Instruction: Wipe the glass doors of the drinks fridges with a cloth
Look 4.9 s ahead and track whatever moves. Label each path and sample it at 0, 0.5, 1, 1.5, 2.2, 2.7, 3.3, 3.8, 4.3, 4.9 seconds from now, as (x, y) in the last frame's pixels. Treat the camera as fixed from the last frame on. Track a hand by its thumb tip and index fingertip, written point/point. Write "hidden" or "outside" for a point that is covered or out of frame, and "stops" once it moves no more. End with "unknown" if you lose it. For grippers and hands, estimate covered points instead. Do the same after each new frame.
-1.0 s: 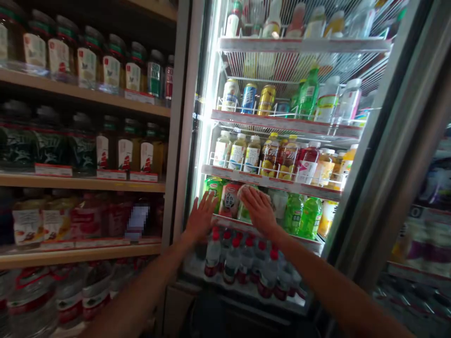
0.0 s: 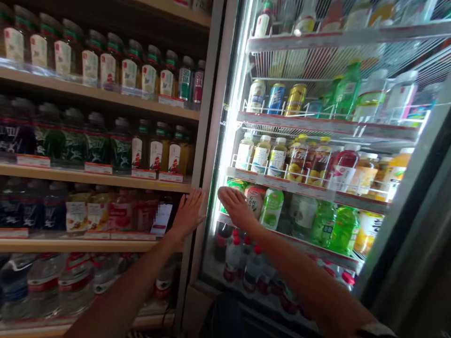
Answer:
small pale wiping cloth: (224, 194) (219, 213) (260, 227) (292, 232) (360, 264) (345, 262) (374, 238) (391, 225) (331, 211) (289, 217)
left hand: (203, 213)/(204, 194) (196, 214)/(198, 195) (235, 225)/(238, 204) (252, 236)/(256, 215) (276, 251)/(281, 228) (272, 249)/(278, 226) (261, 231)/(262, 211) (259, 217)/(259, 199) (258, 223)/(260, 204) (252, 222)/(253, 203)
right hand: (228, 206)/(218, 195) (222, 220)/(212, 211) (269, 239)/(256, 228) (307, 250)/(288, 236) (362, 274)/(355, 255) (349, 271)/(343, 253) (361, 248)/(374, 234) (372, 237)/(389, 222) (320, 229)/(331, 215) (296, 227)/(285, 211)

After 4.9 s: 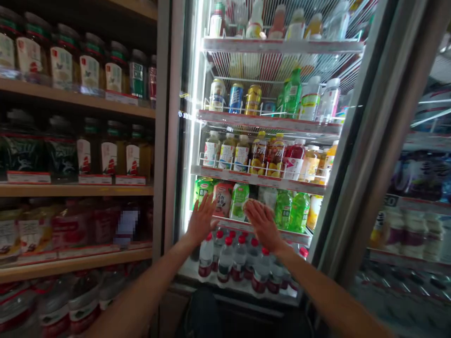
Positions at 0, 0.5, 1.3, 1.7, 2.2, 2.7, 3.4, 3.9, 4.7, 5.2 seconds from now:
small pale wiping cloth: (249, 207) (229, 207) (200, 199) (180, 199) (200, 188) (233, 160) (259, 179) (298, 160) (289, 140) (270, 116)
left hand: (218, 217)/(217, 198) (207, 213)/(206, 195) (179, 209)/(179, 190) (162, 210)/(163, 191) (176, 198)/(176, 177) (201, 181)/(199, 159) unknown
right hand: (256, 215)/(245, 202) (237, 214)/(224, 204) (205, 206)/(192, 197) (183, 209)/(172, 201) (209, 195)/(195, 187) (237, 177)/(225, 166) (268, 184)/(255, 175) (306, 174)/(294, 162) (296, 150)/(288, 135) (265, 135)/(260, 115)

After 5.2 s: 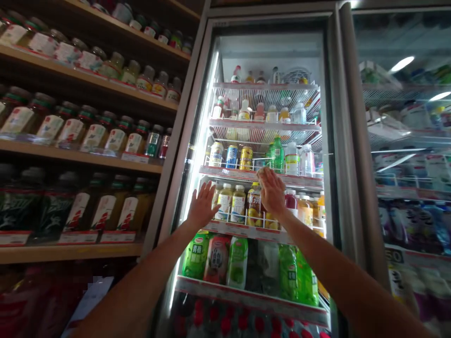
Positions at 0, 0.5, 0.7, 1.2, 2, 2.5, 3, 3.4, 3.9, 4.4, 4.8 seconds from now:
small pale wiping cloth: (263, 175) (225, 172) (204, 187) (177, 205) (238, 195) (243, 196) (240, 198) (216, 199) (211, 204) (207, 213) (212, 223)
left hand: (219, 204)/(216, 186) (198, 208)/(193, 191) (187, 212)/(183, 194) (165, 215)/(160, 197) (217, 210)/(215, 194) (256, 201)/(249, 189) (243, 205)/(240, 191) (225, 205)/(221, 191) (220, 209)/(215, 195) (216, 218)/(213, 204) (221, 232)/(222, 217)
right hand: (261, 190)/(254, 174) (226, 187)/(219, 175) (212, 197)/(200, 187) (184, 211)/(173, 208) (244, 208)/(235, 191) (279, 212)/(283, 194) (292, 215)/(292, 199) (294, 218)/(292, 203) (292, 220)/(293, 203) stops

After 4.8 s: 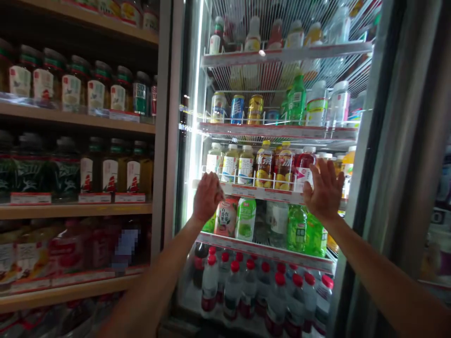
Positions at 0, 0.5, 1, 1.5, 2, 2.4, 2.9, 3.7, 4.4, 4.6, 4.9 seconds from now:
small pale wiping cloth: (214, 184) (218, 190) (215, 202) (215, 212) (212, 220) (232, 215) (239, 191) (249, 178) (269, 178) (259, 168) (296, 185)
left hand: (224, 192)/(224, 177) (226, 200)/(226, 185) (223, 215)/(224, 201) (220, 225)/(222, 211) (216, 232)/(219, 220) (233, 226)/(236, 213) (239, 200)/(242, 186) (252, 190)/(254, 174) (271, 189)/(277, 174) (265, 175)/(265, 157) (297, 195)/(305, 182)
right hand: (304, 181)/(310, 163) (305, 184)/(311, 165) (292, 204)/(296, 186) (293, 205)/(296, 187) (293, 205)/(296, 187) (293, 205)/(296, 186) (293, 205)/(296, 187) (293, 205)/(296, 187) (326, 207)/(337, 188) (339, 209)/(353, 190) (347, 215)/(361, 195)

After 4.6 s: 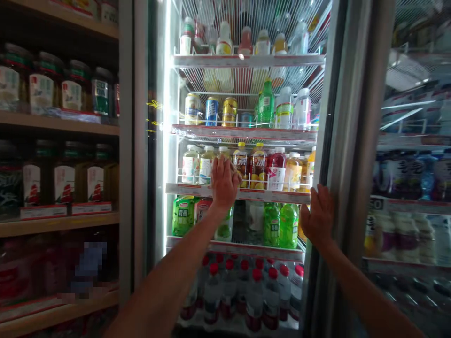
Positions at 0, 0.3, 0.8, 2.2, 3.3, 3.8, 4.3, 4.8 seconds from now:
small pale wiping cloth: (230, 170) (265, 185) (269, 180) (303, 191) (257, 220) (260, 226) (275, 222) (262, 226)
left hand: (237, 176)/(234, 159) (266, 194)/(273, 182) (274, 199)/(277, 181) (235, 200)/(232, 181) unknown
right hand: (302, 204)/(312, 186) (309, 209)/(317, 190) (298, 215)/(303, 197) (287, 202)/(294, 185) (257, 234)/(256, 218) (259, 241)/(258, 226) (270, 237)/(270, 221) (263, 242)/(262, 227)

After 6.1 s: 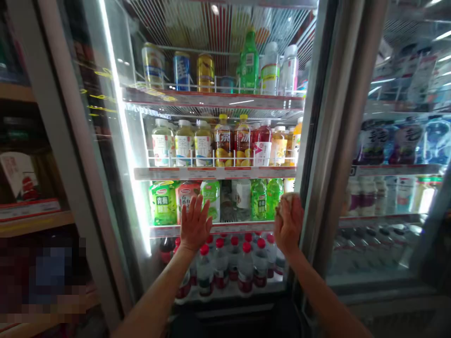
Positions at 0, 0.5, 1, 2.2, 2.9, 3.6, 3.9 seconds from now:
small pale wiping cloth: (288, 201) (290, 195) (285, 192) (244, 201) (296, 177) (251, 189) (273, 178)
right hand: (272, 214)/(276, 200) (273, 208)/(278, 192) (272, 207)/(277, 191) (250, 214)/(242, 201) (280, 192)/(285, 176) (250, 206)/(246, 191) (259, 195)/(260, 179)

